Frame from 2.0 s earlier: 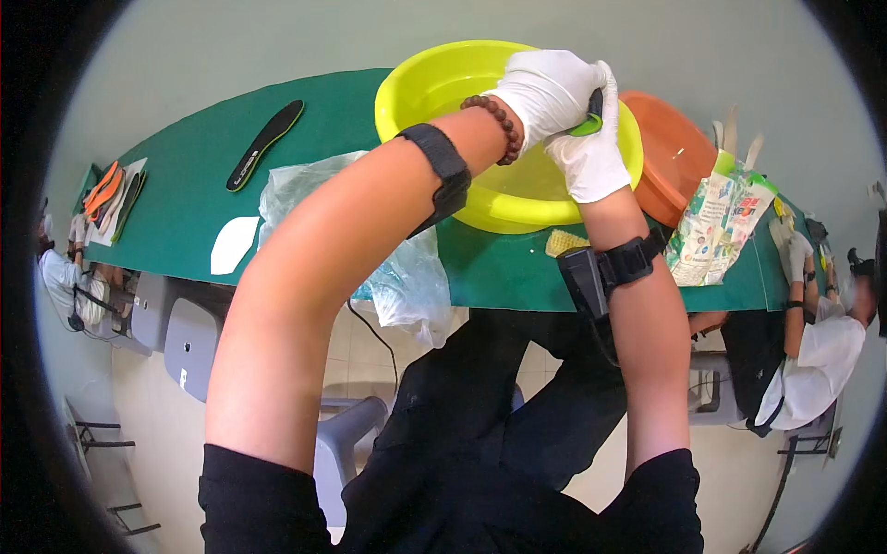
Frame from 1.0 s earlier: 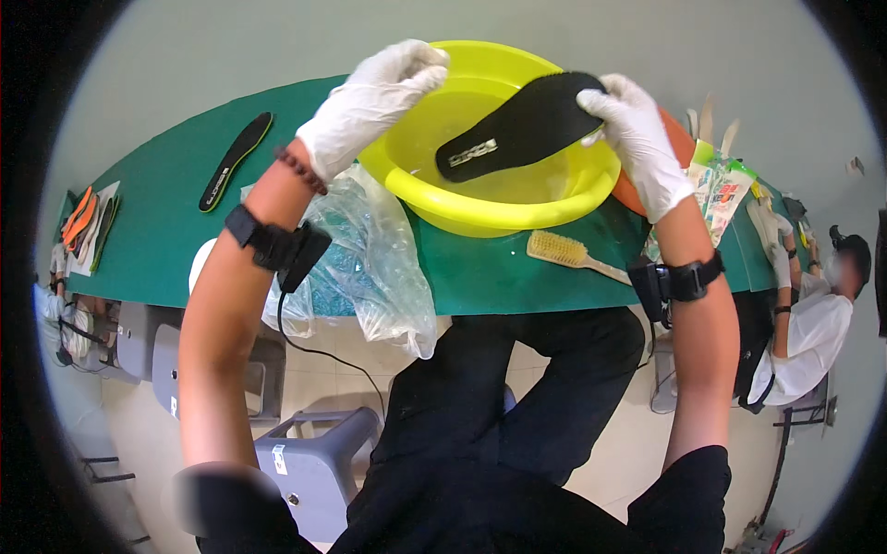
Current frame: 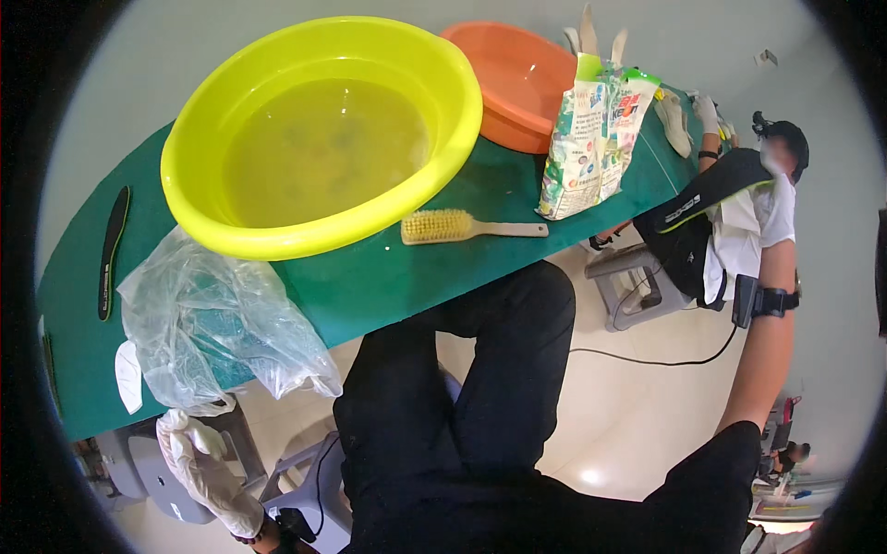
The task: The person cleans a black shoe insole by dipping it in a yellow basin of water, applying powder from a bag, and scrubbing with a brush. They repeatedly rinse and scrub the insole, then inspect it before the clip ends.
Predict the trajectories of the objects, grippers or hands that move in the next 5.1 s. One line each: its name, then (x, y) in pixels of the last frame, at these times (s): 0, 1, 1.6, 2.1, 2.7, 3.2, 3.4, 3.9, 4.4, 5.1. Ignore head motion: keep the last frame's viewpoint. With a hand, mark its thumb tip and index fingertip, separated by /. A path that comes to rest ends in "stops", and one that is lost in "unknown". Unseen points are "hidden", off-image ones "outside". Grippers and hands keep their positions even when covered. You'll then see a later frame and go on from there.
black insole with green underside: (714, 187) (637, 208) stops
black insole with green underside: (112, 251) (112, 251) (112, 249) (92, 231) (222, 378) (251, 374) (241, 373) (236, 374) (235, 373) (237, 362)
long-handled scrub brush: (471, 227) (471, 227) (471, 227) (471, 227) (471, 227) (471, 227) (471, 227) (471, 227) (471, 228) (528, 280)
left hand: (171, 434)/(178, 413) (221, 410)/(230, 394) (115, 278)/(103, 285) (95, 260)/(95, 264) (260, 439)/(231, 359) (216, 393)/(261, 343) (208, 392)/(251, 342) (205, 394)/(241, 342) (197, 404)/(233, 343) (196, 374)/(235, 319)
right hand: (762, 169)/(762, 160) (635, 265)/(631, 265) (565, 374)/(561, 370) (567, 383)/(558, 377) (576, 286)/(573, 272) (503, 247)/(495, 208) (511, 297)/(498, 250) (495, 361)/(453, 298) (508, 230)/(495, 193) (531, 307)/(520, 299)

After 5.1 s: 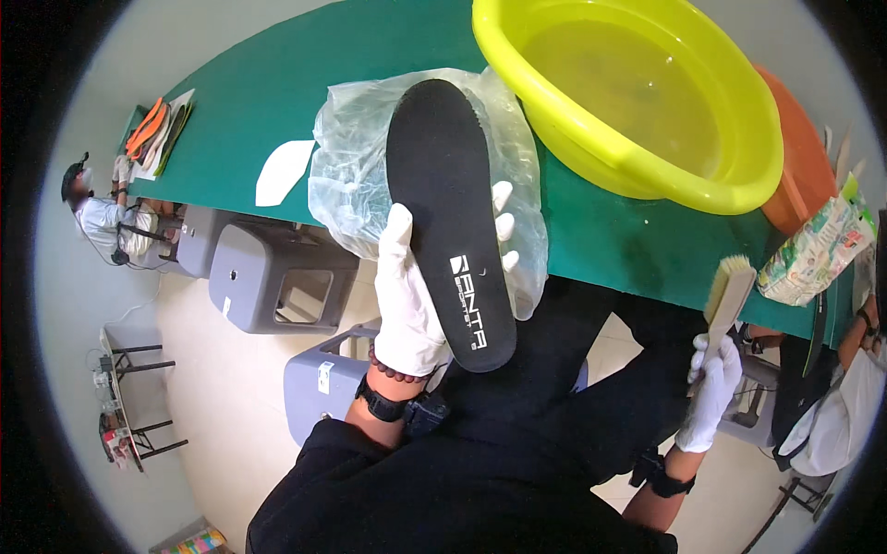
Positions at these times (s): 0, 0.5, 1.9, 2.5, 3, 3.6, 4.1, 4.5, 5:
black insole with green underside: (450, 224) (363, 9) (611, 103) (587, 119) (596, 45) (625, 60) (600, 66) outside outside
long-handled scrub brush: (718, 325) (712, 354) (702, 350) stops
left hand: (394, 208)/(470, 184) outside (600, 122)/(638, 96) (571, 118)/(597, 86) (584, 43)/(581, 30) (590, 67)/(575, 58) (587, 47)/(586, 35) outside outside
right hand: (706, 350)/(701, 337) (706, 377)/(693, 379) (698, 364)/(685, 368) (695, 361)/(685, 363) (698, 362)/(687, 362) (699, 360)/(684, 358) stops

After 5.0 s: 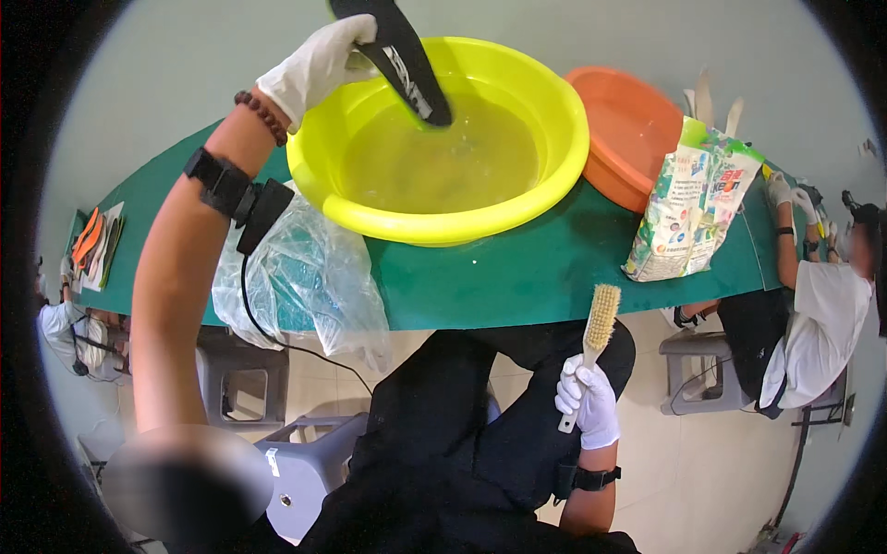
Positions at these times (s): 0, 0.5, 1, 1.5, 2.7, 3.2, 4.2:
black insole with green underside: (389, 43) (339, 93) (232, 274) (307, 279) (301, 267) (306, 273) (292, 310)
long-handled scrub brush: (590, 357) (588, 355) (594, 352) (601, 354) (576, 258) stops
white and green detergent powder bag: (690, 202) (690, 202) (690, 202) (690, 202) (690, 202) (690, 202) (721, 234)
left hand: (371, 65)/(369, 49) (327, 92)/(326, 78) (217, 273)/(223, 250) (290, 268)/(300, 261) (288, 269)/(287, 251) (288, 275)/(288, 256) (274, 311)/(311, 281)
right hand: (586, 368)/(570, 369) (581, 368)/(566, 368) (584, 365)/(572, 367) (587, 363)/(574, 363) (587, 295)/(605, 257) (726, 233)/(723, 231) (789, 300)/(796, 282)

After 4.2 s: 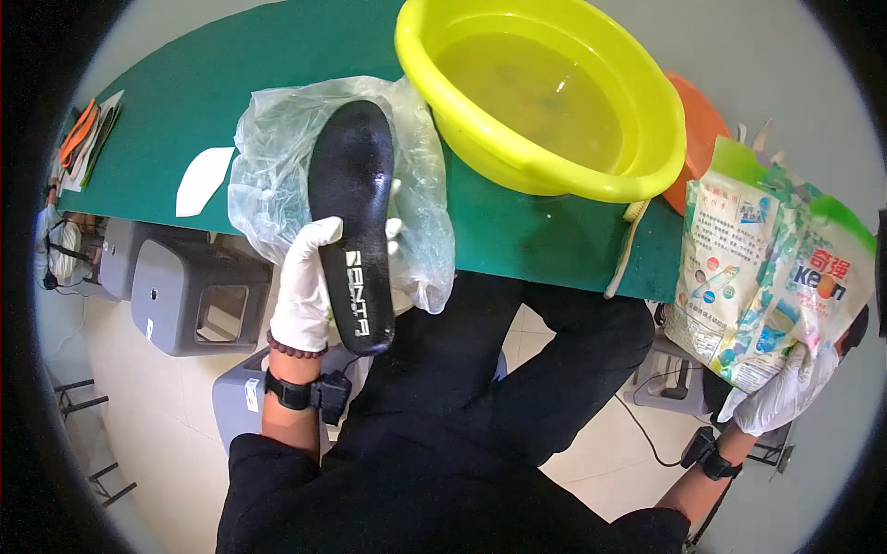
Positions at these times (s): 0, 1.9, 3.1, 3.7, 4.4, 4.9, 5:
black insole with green underside: (355, 224) (403, 272) (384, 221) (392, 224) (412, 244) (412, 239) (394, 245)
white and green detergent powder bag: (769, 270) (588, 164) (590, 214) (605, 217) (573, 194) (593, 218) (564, 241)
left hand: (336, 222)/(381, 193) (356, 232)/(419, 220) (350, 180)/(394, 155) (353, 184)/(406, 155) (372, 198)/(437, 177) (372, 200)/(412, 185) (363, 196)/(408, 173)
right hand: (800, 342)/(807, 330) (728, 173)/(733, 133) (744, 345)/(785, 320) (743, 344)/(783, 326) (720, 295)/(757, 234) (722, 344)/(765, 302) (718, 374)/(755, 339)

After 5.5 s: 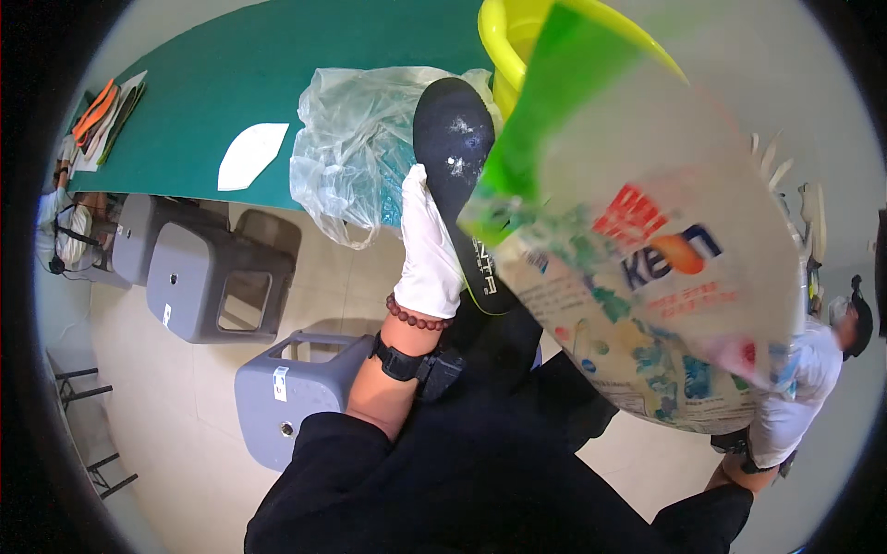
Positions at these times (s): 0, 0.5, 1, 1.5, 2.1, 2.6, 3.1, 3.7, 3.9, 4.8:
black insole with green underside: (456, 191) (453, 189) (434, 191) (443, 191) (442, 186) (441, 185) (430, 175) (426, 202) (435, 224) (489, 258)
long-handled scrub brush: hidden hidden (656, 228) (656, 228) (656, 228) (660, 242) (558, 240) (579, 244) (598, 247) (659, 275)
white and green detergent powder bag: (642, 235) (689, 241) (780, 253) (755, 244) (731, 238) stops
left hand: (419, 164)/(457, 148) (410, 162)/(453, 137) (398, 169)/(443, 140) (410, 163)/(451, 140) (405, 161)/(448, 138) (398, 158)/(446, 133) (387, 148)/(437, 118) (343, 160)/(403, 136) (371, 187)/(419, 169) (419, 210)/(491, 198)
right hand: (750, 362)/(786, 336) (773, 341)/(798, 319) (811, 318)/(819, 309) (775, 286)/(775, 276) (735, 282)/(744, 280) (642, 262)/(649, 246) (519, 281)/(539, 288) (541, 270)/(564, 275) (562, 265)/(578, 268) (606, 280)/(618, 284)

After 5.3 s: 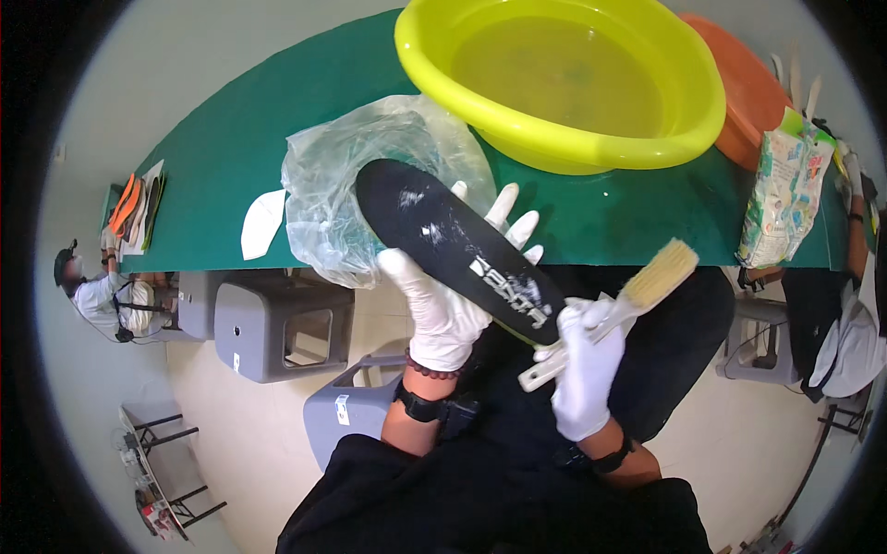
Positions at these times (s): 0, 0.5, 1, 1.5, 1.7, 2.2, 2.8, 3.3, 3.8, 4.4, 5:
black insole with green underside: (459, 249) (399, 226) (411, 215) (410, 218) (410, 216) (416, 197) (417, 203) (418, 193) (406, 192) (391, 190) (380, 193)
long-handled scrub brush: (617, 310) (698, 170) (640, 70) (620, 73) (590, 89) (580, 34) (471, 33) (470, 176) (481, 240) (509, 218) (495, 194)
left hand: (386, 245)/(474, 184) (350, 206)/(417, 175) (367, 199)/(426, 175) (368, 203)/(428, 177) (367, 202)/(429, 177) (363, 171)/(429, 138) (366, 169)/(430, 130) (364, 162)/(427, 126) (355, 160)/(411, 118) (337, 175)/(390, 126) (326, 181)/(375, 131)
right hand: (566, 311)/(574, 308) (692, 238)/(714, 170) (664, 77)/(657, 70) (648, 79)/(654, 84) (625, 90)/(632, 113) (634, 51)/(638, 81) (598, 37)/(594, 29) (634, 166)/(632, 156) (647, 228)/(613, 187) (514, 297)/(521, 276) (475, 279)/(490, 281)

